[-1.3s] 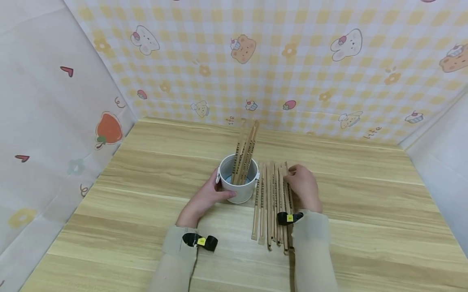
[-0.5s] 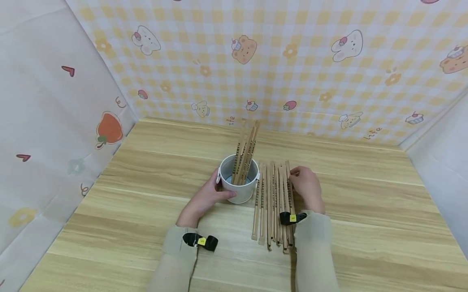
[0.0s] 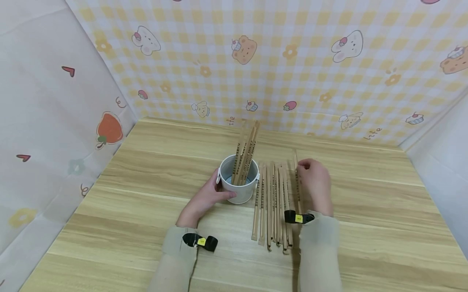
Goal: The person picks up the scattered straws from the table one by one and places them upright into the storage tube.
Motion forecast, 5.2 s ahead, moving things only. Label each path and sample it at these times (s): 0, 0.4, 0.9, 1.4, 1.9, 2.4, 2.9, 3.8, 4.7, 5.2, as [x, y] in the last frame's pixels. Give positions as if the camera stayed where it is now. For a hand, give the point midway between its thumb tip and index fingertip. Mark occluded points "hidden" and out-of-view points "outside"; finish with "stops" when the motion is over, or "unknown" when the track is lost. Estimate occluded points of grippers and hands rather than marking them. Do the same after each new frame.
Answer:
straw in brown paper wrapper: [298, 190] [303, 171] [307, 154] [312, 148] [299, 149] [276, 149] [265, 151] [254, 156] stops
right hand: [298, 165] [307, 149] [317, 137] [325, 139] [310, 143] [287, 139] [273, 140] [260, 146] [274, 146] [290, 151]

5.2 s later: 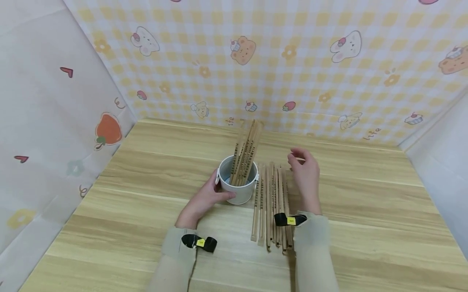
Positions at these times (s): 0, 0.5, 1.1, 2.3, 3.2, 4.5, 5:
straw in brown paper wrapper: [287, 205] [287, 205] [287, 205] [294, 194] [291, 175] [292, 148] [271, 151]
right hand: [289, 151] [284, 166] [282, 171] [289, 167] [290, 145] [306, 138] [281, 137]

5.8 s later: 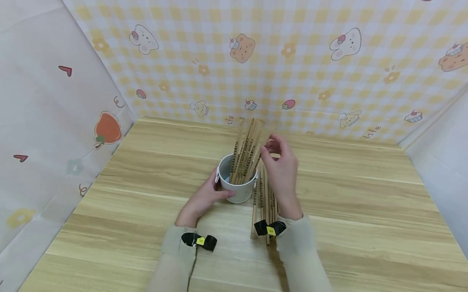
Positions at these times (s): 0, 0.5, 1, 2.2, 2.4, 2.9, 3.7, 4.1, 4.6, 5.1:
straw in brown paper wrapper: hidden hidden hidden [286, 198] [286, 198] [286, 196] [286, 197] [291, 188] [293, 169] [300, 154]
right hand: [263, 142] [256, 146] [253, 149] [287, 159] [284, 163] [283, 168] [282, 173] [287, 166] [294, 151] [305, 141]

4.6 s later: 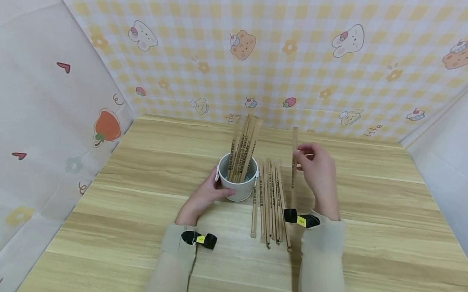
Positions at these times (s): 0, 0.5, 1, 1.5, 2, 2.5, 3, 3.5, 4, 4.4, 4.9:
straw in brown paper wrapper: [294, 168] [301, 153] [308, 145] [295, 143] [271, 147] [265, 149] [258, 154] [254, 153] [253, 152] stops
right hand: [295, 150] [306, 140] [317, 138] [305, 137] [278, 137] [270, 139] [263, 143] [260, 145] [258, 147] [271, 145] [280, 152]

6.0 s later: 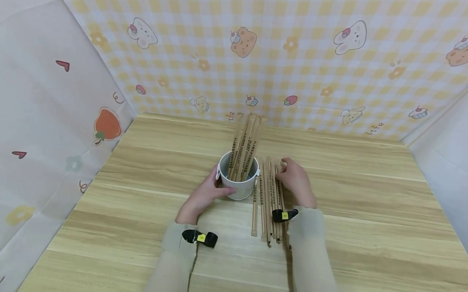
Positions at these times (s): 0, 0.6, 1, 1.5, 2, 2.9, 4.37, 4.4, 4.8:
straw in brown paper wrapper: [284, 205] [284, 203] [285, 201] [291, 188] [295, 173] [311, 152] [263, 155] stops
right hand: [278, 167] [279, 170] [280, 171] [288, 159] [296, 147] [335, 142] [273, 137] [272, 137] [267, 139]

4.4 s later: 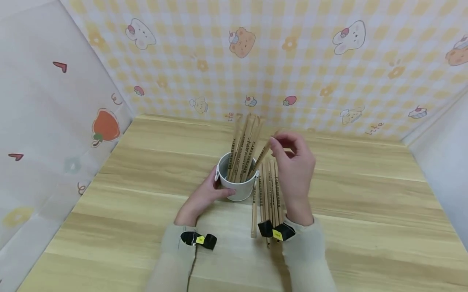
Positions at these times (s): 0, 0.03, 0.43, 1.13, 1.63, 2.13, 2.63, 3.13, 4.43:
straw in brown paper wrapper: [262, 156] [262, 155] [259, 157] [253, 158] [249, 156] [247, 155] hidden hidden hidden
right hand: [272, 138] [271, 138] [266, 140] [264, 142] [255, 146] [263, 144] [275, 148] [277, 163] [274, 171]

